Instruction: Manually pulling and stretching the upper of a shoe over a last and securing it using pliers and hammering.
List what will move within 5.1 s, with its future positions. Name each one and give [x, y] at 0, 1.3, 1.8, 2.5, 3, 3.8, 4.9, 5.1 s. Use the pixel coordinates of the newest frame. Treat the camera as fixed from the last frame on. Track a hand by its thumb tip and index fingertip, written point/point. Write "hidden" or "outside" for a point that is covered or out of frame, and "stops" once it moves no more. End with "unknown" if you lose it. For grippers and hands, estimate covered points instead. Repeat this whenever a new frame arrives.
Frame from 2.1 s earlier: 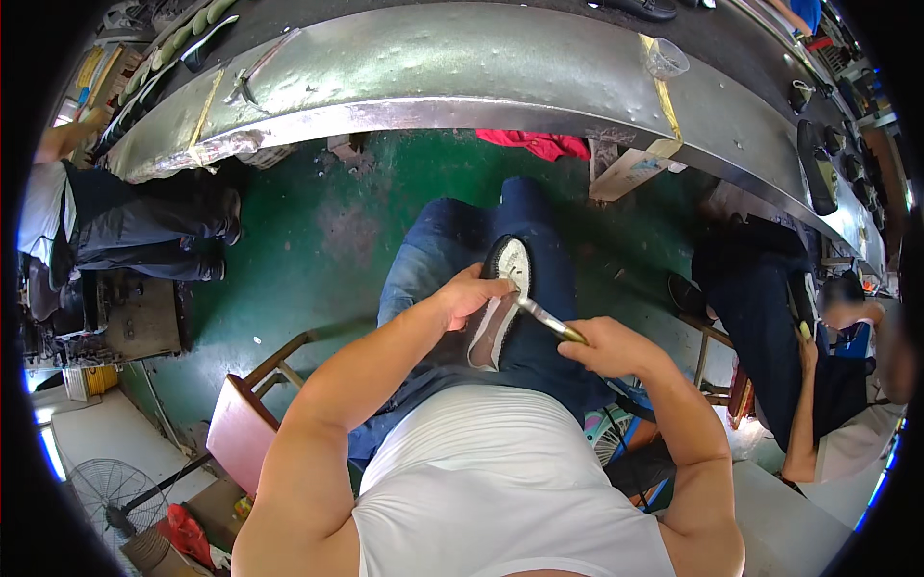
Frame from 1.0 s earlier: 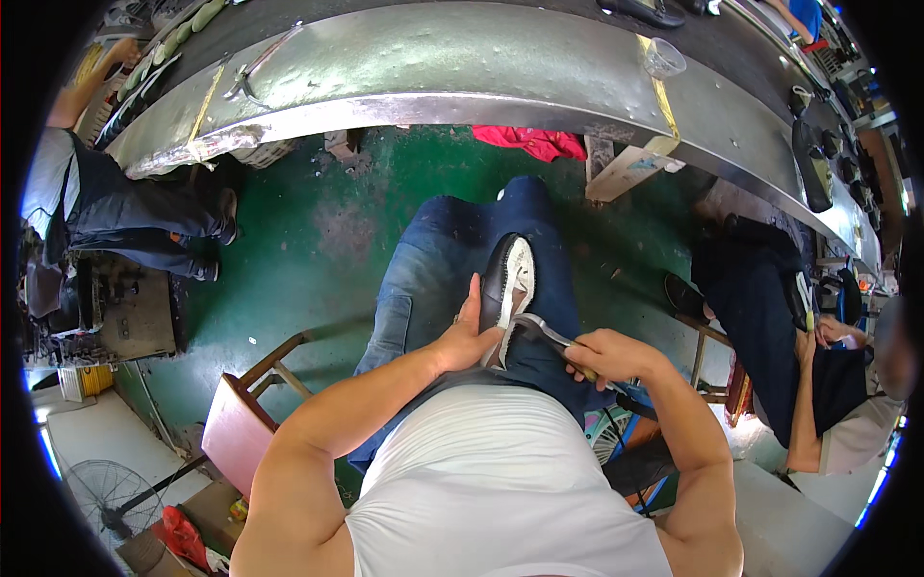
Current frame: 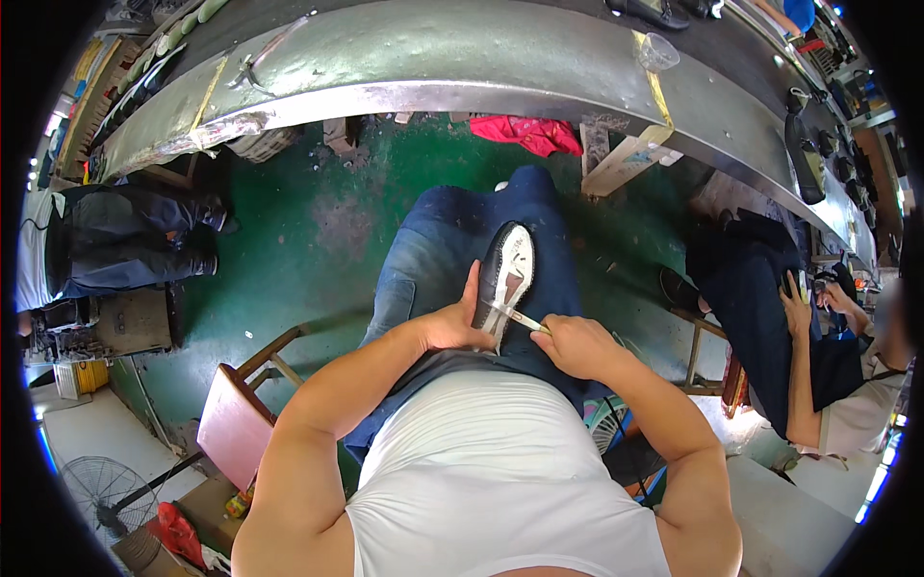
black and olive loafer on a last: [505, 281] outside outside stops
black and olive loafer on a last: hidden outside outside outside outside [432, 116] [428, 258] [415, 240]
black and olive loafer on a last: hidden outside outside outside [346, 18] [330, 36] stops
metal lasting pliers: [525, 322] [715, 90] [717, 98] [718, 104] [709, 86] [567, 263] [476, 249] [496, 290]
left hand: [498, 341]/[472, 266] outside outside outside [335, 78]/[317, 76] [438, 170]/[427, 91] [431, 224]/[431, 201] [427, 229]/[413, 186]
right hand: [537, 332]/[553, 333] [714, 109]/[729, 104] [715, 116]/[730, 108] [715, 119]/[730, 111] [707, 104]/[724, 96] [555, 298]/[561, 289] [481, 264]/[489, 258] [508, 301]/[509, 274]

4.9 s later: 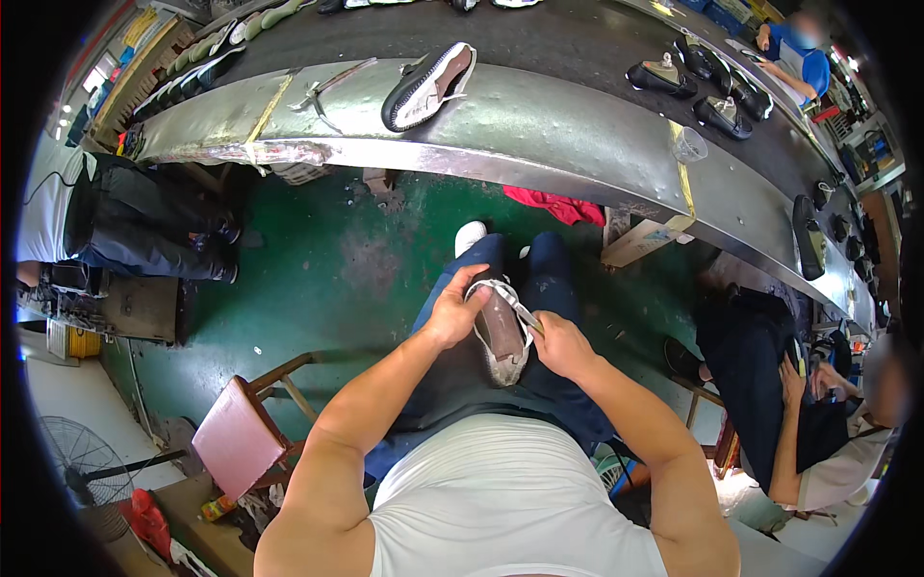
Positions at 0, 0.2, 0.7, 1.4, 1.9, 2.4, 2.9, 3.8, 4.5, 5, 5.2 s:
black and olive loafer on a last: [498, 326] [500, 313] [533, 357] [527, 344] [524, 321] [515, 287] [522, 344] [523, 347] [542, 342] stops
metal lasting pliers: [528, 319] [546, 359] [548, 373] [551, 393] [551, 393] [551, 393] [590, 373] [538, 380] [561, 369] [566, 334] [563, 338]
left hand: [490, 290]/[491, 267] [491, 296]/[484, 254] [528, 346]/[536, 318] [505, 291]/[527, 316] [501, 289]/[517, 282] [520, 314]/[496, 263] [501, 330]/[501, 338] [492, 343]/[499, 337] [518, 363]/[527, 332] [521, 366]/[536, 335] [524, 372]/[538, 338]
right hand: [531, 332]/[537, 327] [556, 369]/[557, 345] [549, 337]/[525, 345] [545, 355]/[553, 346] [526, 348]/[533, 296] [543, 362]/[561, 308] [586, 410]/[589, 398] [553, 397]/[558, 389] [575, 391]/[579, 375] [566, 349]/[577, 351] [567, 350]/[575, 351]

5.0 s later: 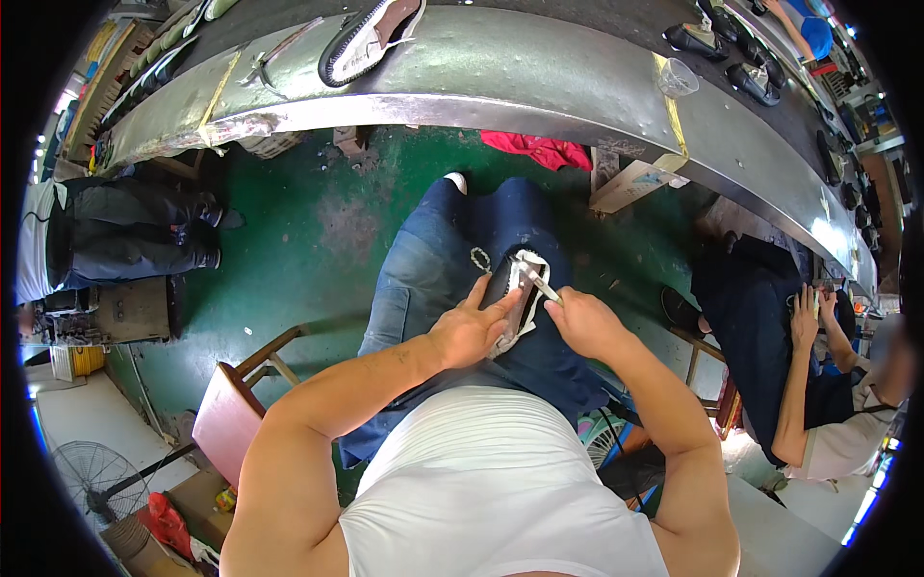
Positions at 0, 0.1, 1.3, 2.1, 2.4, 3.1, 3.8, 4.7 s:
black and olive loafer on a last: [515, 299] [517, 297] [500, 284] [507, 308] [503, 306] [512, 292] [517, 301] [485, 273]
metal lasting pliers: [547, 290] [543, 295] [582, 329] [537, 329] [532, 317] [525, 308] [531, 281] [563, 324]
left hand: [501, 326]/[516, 291] [504, 333]/[518, 294] [473, 312]/[474, 228] [486, 311]/[485, 304] [476, 298]/[489, 287] [496, 306]/[483, 266] [503, 318]/[495, 276] [457, 291]/[459, 249]
right hand: [549, 306]/[562, 307] [549, 308]/[559, 308] [579, 341]/[571, 347] [546, 359]/[548, 340] [548, 341]/[559, 333] [526, 338]/[528, 334] [537, 298]/[545, 312] [562, 333]/[555, 343]

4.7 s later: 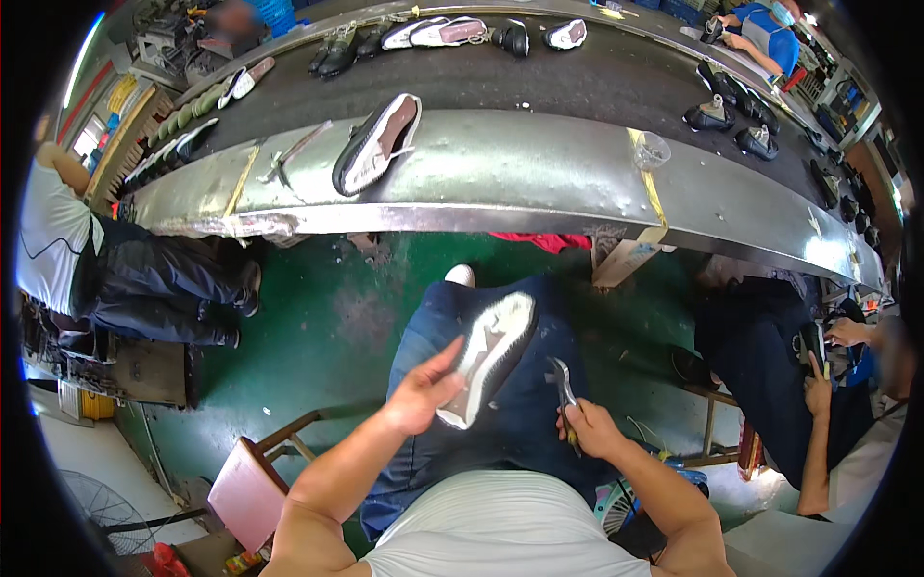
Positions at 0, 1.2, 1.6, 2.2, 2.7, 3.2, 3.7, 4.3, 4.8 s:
black and olive loafer on a last: [488, 359] [525, 86] stops
black and olive loafer on a last: [377, 143] [358, 147] [453, 362] [479, 401] [476, 392] [459, 379] [469, 420] [505, 385] [512, 393]
metal lasting pliers: [566, 398] [559, 383] [564, 383] [516, 405] [513, 386] [559, 431] [521, 364] [543, 371] [564, 375]
left hand: [463, 376]/[463, 339] [385, 105]/[373, 101] [452, 322]/[449, 284] [473, 371]/[469, 336] [469, 366]/[474, 333] [467, 409]/[433, 339] [477, 460]/[461, 406] [500, 388]/[498, 361] [490, 414]/[508, 387]
right hand: [566, 406]/[562, 417] [566, 390]/[550, 404] [560, 403]/[554, 400] [515, 430]/[506, 425] [517, 407]/[523, 399] [549, 446]/[547, 427] [501, 396]/[494, 371] [532, 366]/[528, 382] [553, 410]/[566, 400]

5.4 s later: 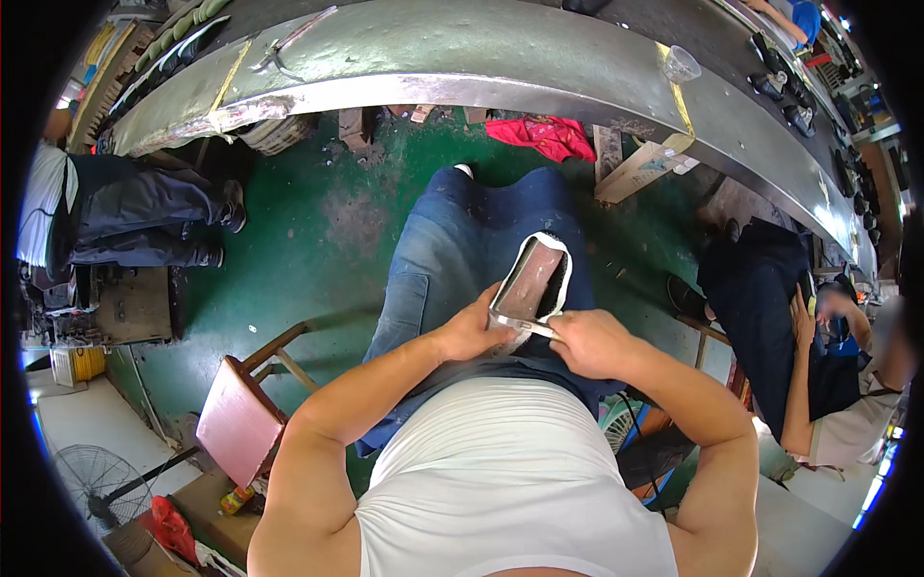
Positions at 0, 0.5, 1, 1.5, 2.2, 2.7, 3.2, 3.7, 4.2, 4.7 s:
black and olive loafer on a last: [528, 291] [530, 296] [537, 278] [540, 275] [530, 284] [526, 271] [516, 289] [518, 292] [534, 292] [522, 285]
metal lasting pliers: [534, 327] [540, 319] [552, 297] [579, 259] [537, 303] [576, 302] [587, 312] [560, 309] [574, 294] [552, 294]
left hand: [514, 336]/[504, 282] [492, 279]/[512, 286] [499, 280]/[502, 266] [525, 303]/[540, 269] [506, 313]/[492, 276] [495, 317]/[490, 254] [525, 281]/[513, 246] [494, 269]/[491, 276] [517, 276]/[511, 277] [521, 260]/[515, 248]
right hand: [561, 349]/[563, 336] [563, 344]/[569, 331] [569, 327]/[574, 310] [576, 292]/[586, 292] [542, 324]/[552, 321] [577, 318]/[574, 326] [586, 340]/[582, 333] [567, 339]/[571, 339] [578, 314]/[587, 326] [554, 316]/[562, 321]

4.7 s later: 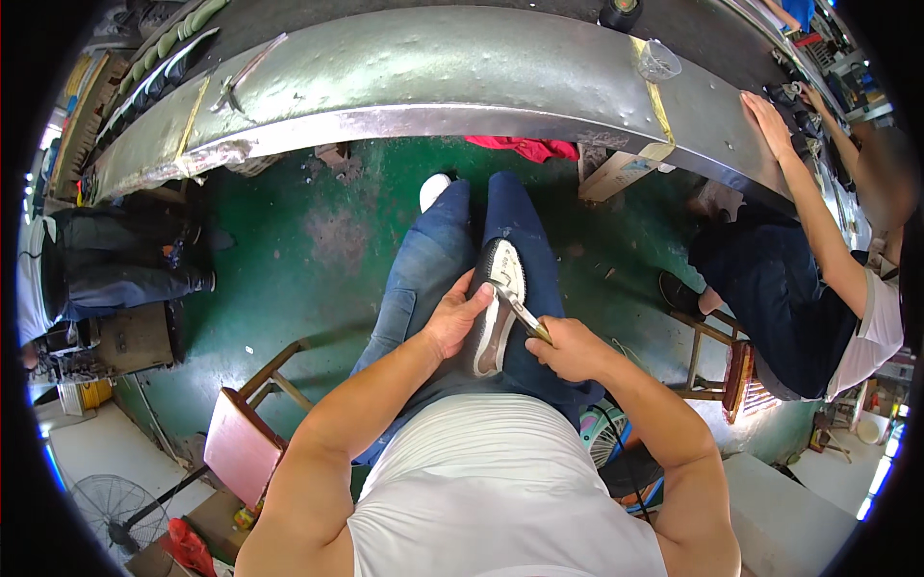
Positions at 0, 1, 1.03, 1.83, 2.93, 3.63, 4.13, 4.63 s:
black and olive loafer on a last: [495, 307] [503, 310] [503, 310] [499, 306] [502, 308] [512, 306] [511, 314] [520, 317]
metal lasting pliers: [525, 317] [549, 318] [549, 317] [553, 317] [553, 336] [567, 334] [542, 315] [584, 293]
left hand: [491, 284]/[489, 267] [507, 290]/[502, 277] [507, 290]/[502, 277] [512, 277]/[504, 276] [522, 287]/[507, 281] [515, 317]/[493, 269] [509, 356]/[473, 289] [527, 310]/[498, 288]
right hand: [527, 341]/[537, 344] [561, 330]/[550, 339] [560, 327]/[550, 338] [556, 337]/[549, 345] [564, 358]/[561, 342] [574, 349]/[581, 362] [551, 341]/[561, 344] [594, 319]/[591, 315]

